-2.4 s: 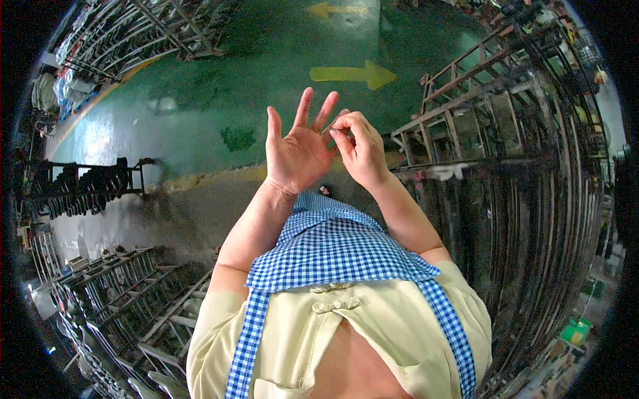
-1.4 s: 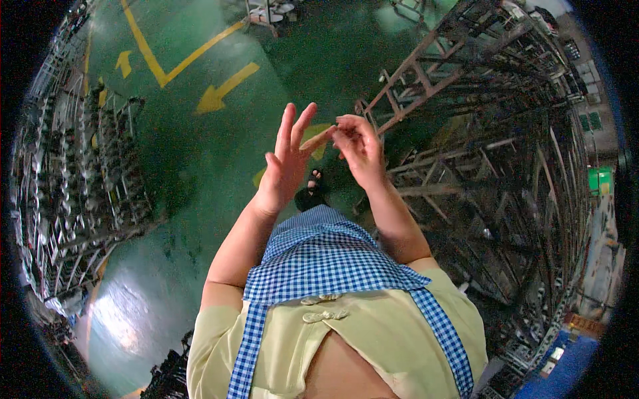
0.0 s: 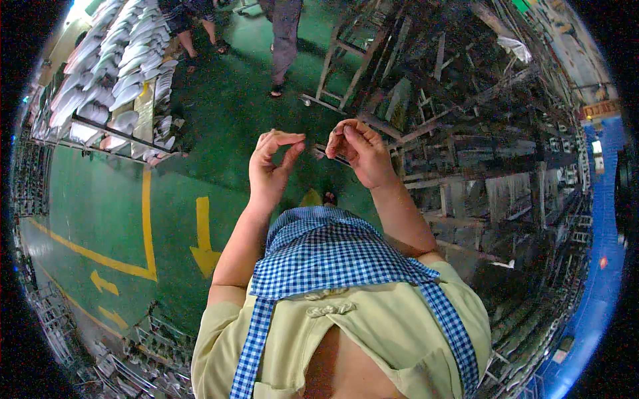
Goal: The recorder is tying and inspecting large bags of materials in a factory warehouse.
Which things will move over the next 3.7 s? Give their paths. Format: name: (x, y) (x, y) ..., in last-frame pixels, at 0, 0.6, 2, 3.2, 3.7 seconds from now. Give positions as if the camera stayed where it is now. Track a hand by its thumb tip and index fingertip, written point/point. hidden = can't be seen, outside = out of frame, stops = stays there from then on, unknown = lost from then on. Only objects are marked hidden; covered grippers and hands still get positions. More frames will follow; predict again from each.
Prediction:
tiny dark scrap: (334, 131) (381, 101) (252, 10) outside hidden
left hand: (302, 147)/(300, 136) (374, 109)/(376, 99) (249, 12)/(246, 10) outside outside
right hand: (350, 127)/(338, 134) (384, 109)/(379, 105) (263, 8)/(256, 10) outside outside

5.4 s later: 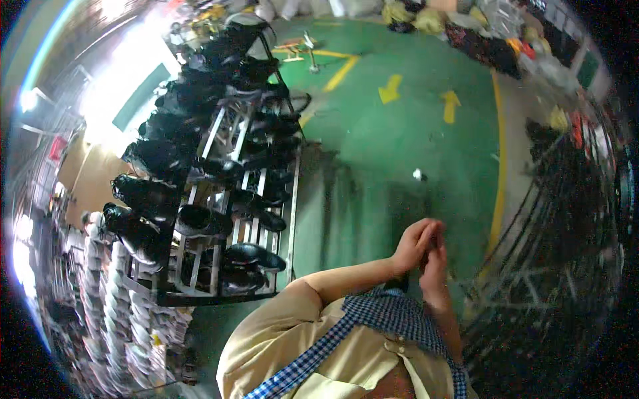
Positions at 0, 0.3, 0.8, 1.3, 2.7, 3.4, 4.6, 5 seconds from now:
tiny dark scrap: hidden (430, 165) hidden hidden hidden (325, 23) hidden (293, 9)
left hand: (433, 230)/(437, 226) (427, 165)/(429, 164) (401, 97)/(403, 98) (350, 130)/(350, 127) (315, 62)/(315, 64) (318, 21)/(319, 23) (305, 4)/(305, 5) (294, 8)/(294, 9)
right hand: (430, 242)/(424, 231) (437, 168)/(431, 162) (395, 94)/(396, 99) (417, 134)/(417, 136) (376, 50)/(378, 53) (332, 17)/(331, 18) (304, 4)/(304, 6) (293, 9)/(293, 10)

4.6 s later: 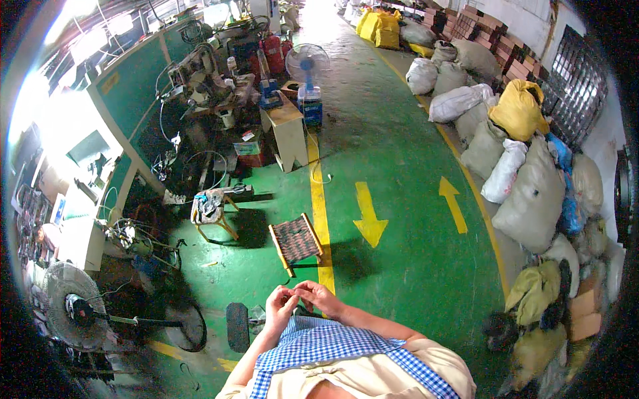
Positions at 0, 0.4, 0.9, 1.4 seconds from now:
tiny dark scrap: hidden (247, 268) (210, 263) (182, 259)
left hand: (296, 298)/(295, 296) (248, 272)/(246, 273) (187, 289)/(190, 294) (181, 262)/(183, 262)
right hand: (297, 291)/(293, 291) (249, 268)/(249, 270) (207, 271)/(203, 273) (181, 255)/(181, 257)

